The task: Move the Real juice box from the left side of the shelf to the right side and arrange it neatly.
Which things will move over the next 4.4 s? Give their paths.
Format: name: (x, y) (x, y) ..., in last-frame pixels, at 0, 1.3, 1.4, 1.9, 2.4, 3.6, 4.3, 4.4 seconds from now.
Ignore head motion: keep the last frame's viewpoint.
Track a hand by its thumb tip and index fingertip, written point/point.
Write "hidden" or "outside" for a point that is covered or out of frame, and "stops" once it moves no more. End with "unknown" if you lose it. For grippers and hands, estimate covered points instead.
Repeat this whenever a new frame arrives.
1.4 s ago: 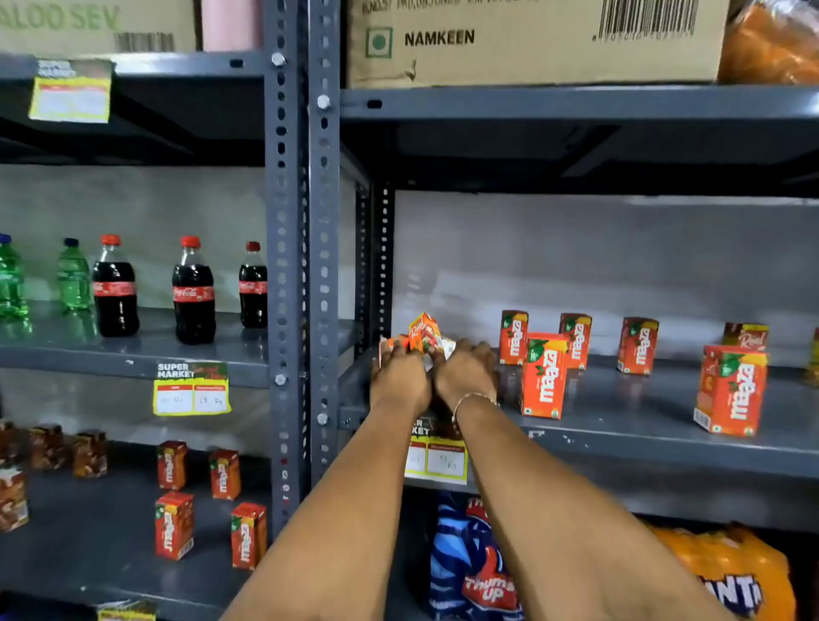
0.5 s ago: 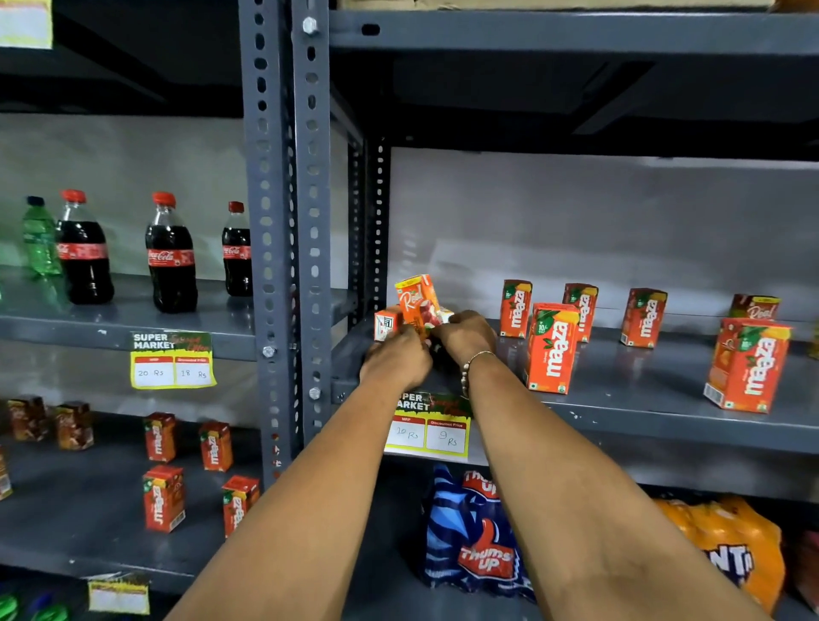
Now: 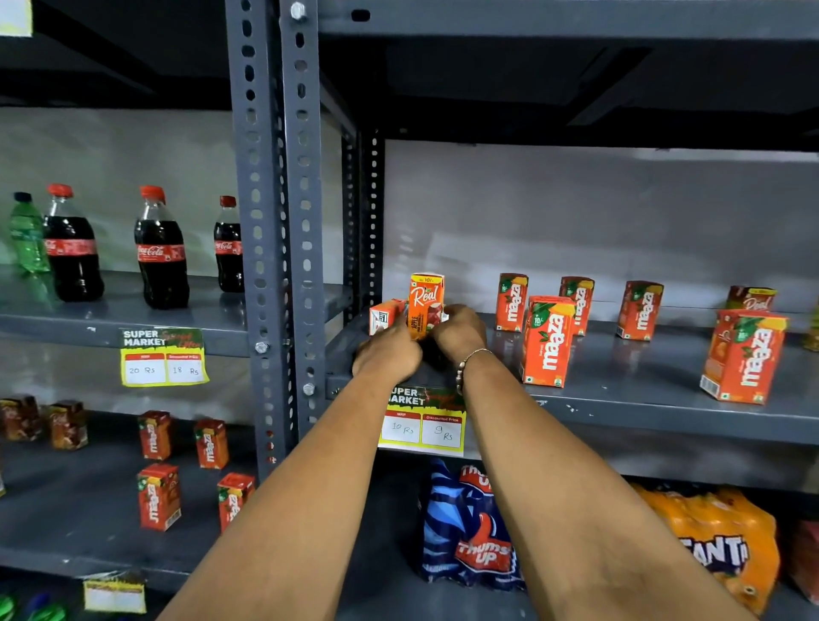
orange Real apple juice box: (426, 305) (642, 186) (681, 194) outside outside outside stops
left hand: (411, 341)/(414, 315) (606, 242)/(578, 185) (645, 246)/(616, 187) outside outside outside outside outside
right hand: (425, 321)/(434, 319) (641, 205)/(647, 200) (677, 210)/(682, 205) outside outside outside outside outside

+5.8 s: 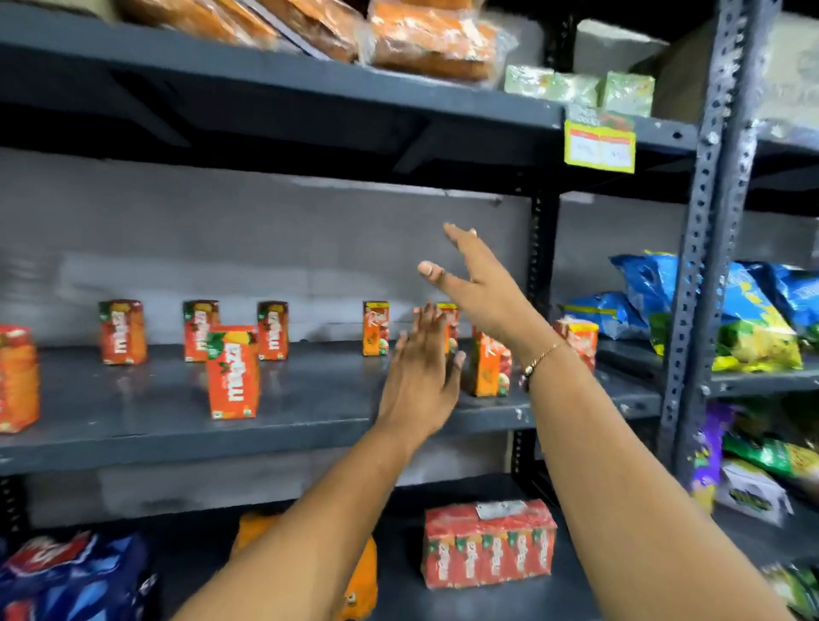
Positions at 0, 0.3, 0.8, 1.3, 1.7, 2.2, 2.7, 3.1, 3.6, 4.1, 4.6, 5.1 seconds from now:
orange Real apple juice box: outside outside outside outside outside outside (11, 340) outside outside outside outside (337, 276)
left hand: (459, 348)/(438, 304) (262, 277)/(244, 220) outside outside outside outside outside outside outside outside outside (260, 305)/(281, 285)
right hand: (422, 264)/(445, 224) (264, 228)/(283, 191) outside outside outside/(14, 342) outside/(11, 352) outside/(20, 370) outside/(13, 329) outside outside outside/(18, 156) (308, 265)/(353, 276)

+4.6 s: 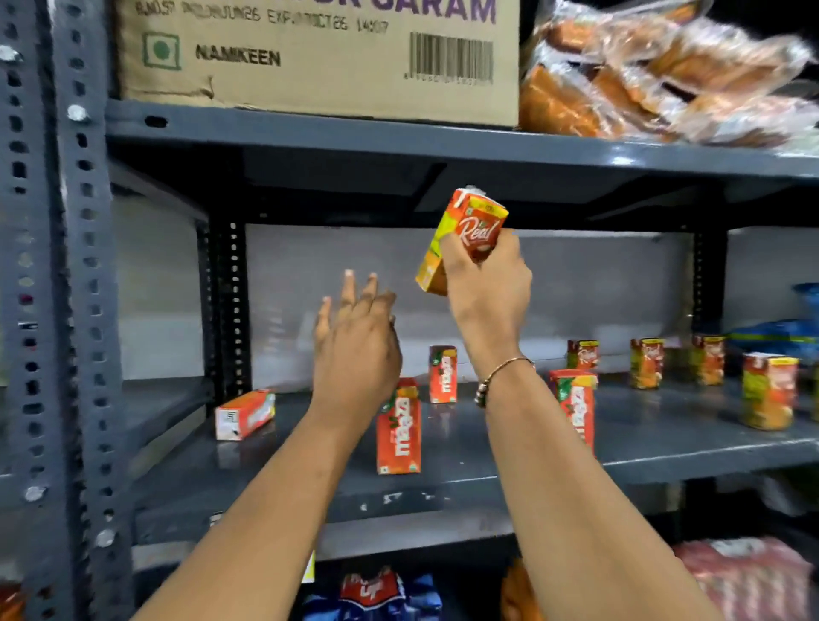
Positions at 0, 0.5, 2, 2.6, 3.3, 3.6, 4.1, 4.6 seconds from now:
orange Real apple juice box: (461, 241) (703, 323) (675, 396) (676, 396) (677, 396) (678, 396) (684, 396) (732, 420)
left hand: (381, 317)/(390, 290) (644, 353)/(635, 333) (683, 420)/(649, 422) (684, 427)/(651, 429) (678, 427)/(646, 429) (679, 428)/(645, 429) (685, 428)/(648, 428) (735, 398)/(667, 351)
right hand: (450, 236)/(471, 242) (684, 316)/(705, 323) (693, 425)/(677, 405) (691, 428)/(673, 403) (690, 426)/(673, 399) (690, 426)/(673, 401) (699, 426)/(680, 396) (752, 325)/(756, 249)

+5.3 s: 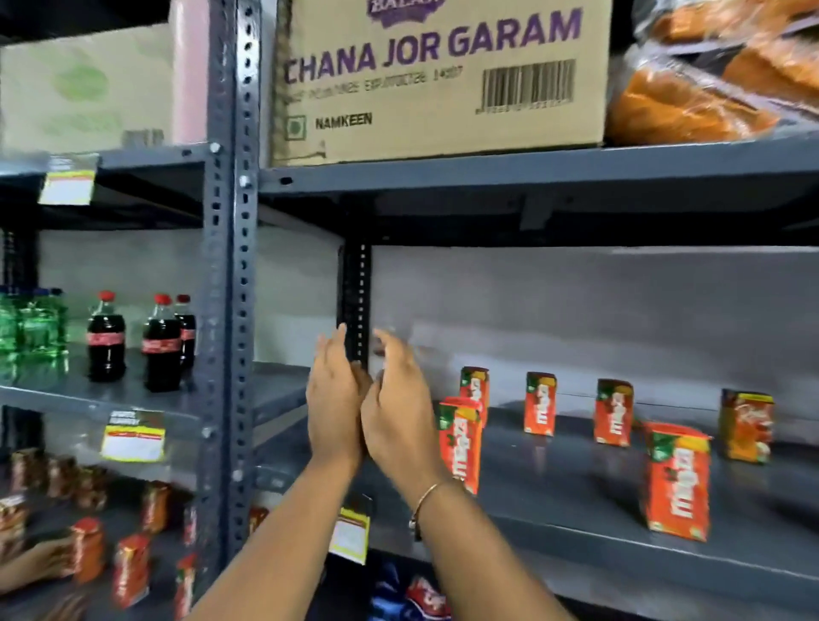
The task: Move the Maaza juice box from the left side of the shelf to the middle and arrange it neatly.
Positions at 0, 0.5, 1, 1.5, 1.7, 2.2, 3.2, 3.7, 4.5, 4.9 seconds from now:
red Maaza juice box: (376, 411) (341, 399) (343, 400) (348, 409) (353, 397) (355, 396) (344, 377) (482, 336) (553, 457) (557, 460)
left hand: (358, 368)/(346, 334) (354, 400)/(344, 402) (351, 416)/(345, 403) (364, 426)/(364, 399) (366, 414)/(353, 419) (366, 434)/(356, 398) (360, 410)/(366, 397) (403, 380)/(409, 378) (455, 489)/(467, 452) (458, 490)/(461, 455)
right hand: (373, 376)/(367, 333) (375, 411)/(370, 412) (342, 386)/(368, 407) (370, 390)/(389, 405) (380, 403)/(376, 401) (378, 413)/(385, 398) (341, 390)/(370, 371) (479, 345)/(495, 344) (547, 489)/(553, 458) (553, 485)/(560, 445)

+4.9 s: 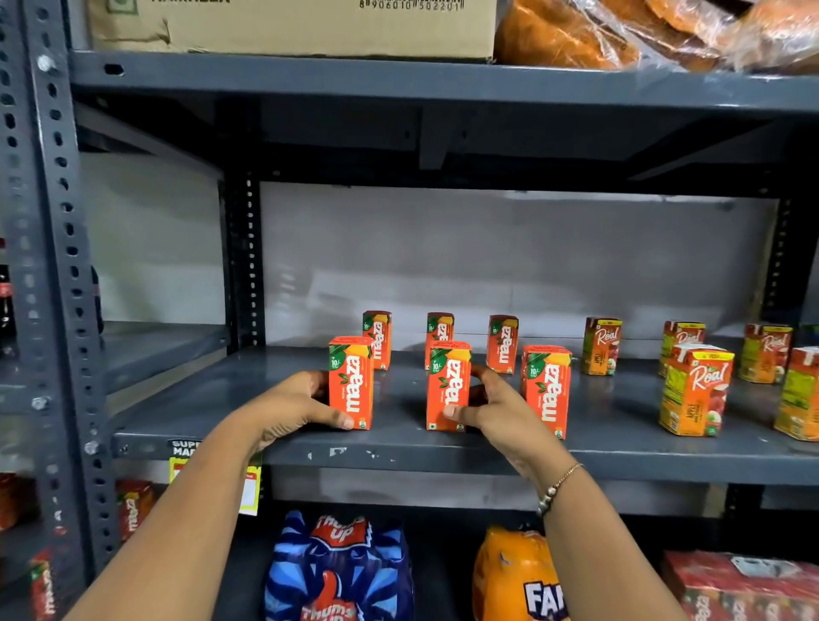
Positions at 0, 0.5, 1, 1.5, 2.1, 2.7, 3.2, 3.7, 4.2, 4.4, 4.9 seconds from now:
left hand: (356, 427)/(359, 394) (360, 426)/(364, 392) (362, 426)/(365, 395) (359, 426)/(362, 395) (358, 427)/(361, 395) (358, 427)/(361, 395) (341, 367)/(312, 326) (465, 392)/(417, 318) (446, 418)/(440, 391) (446, 418)/(442, 393) (446, 412)/(420, 343)
right hand: (445, 410)/(453, 375) (447, 417)/(454, 372) (447, 417)/(455, 372) (445, 426)/(453, 380) (441, 425)/(451, 387) (444, 426)/(454, 388) (459, 396)/(484, 334) (535, 395)/(565, 341) (547, 427)/(548, 394) (546, 426)/(548, 393) (550, 430)/(559, 384)

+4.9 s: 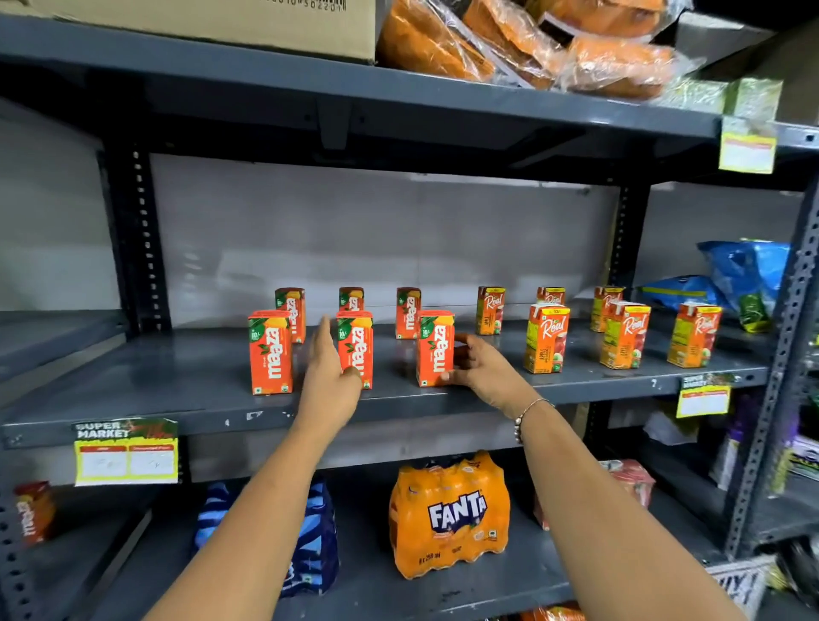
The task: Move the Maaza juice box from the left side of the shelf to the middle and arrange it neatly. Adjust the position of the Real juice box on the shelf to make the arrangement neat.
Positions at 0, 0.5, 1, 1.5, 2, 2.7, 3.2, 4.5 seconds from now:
left hand: (352, 372)/(327, 314) (488, 357)/(485, 300) (547, 368)/(537, 341) (547, 371)/(532, 350) stops
right hand: (439, 379)/(448, 342) (536, 365)/(532, 333) (621, 360)/(631, 335) (631, 361)/(626, 344) (630, 360)/(622, 345) (627, 359)/(620, 344) (621, 360)/(611, 345) (622, 359)/(613, 345)

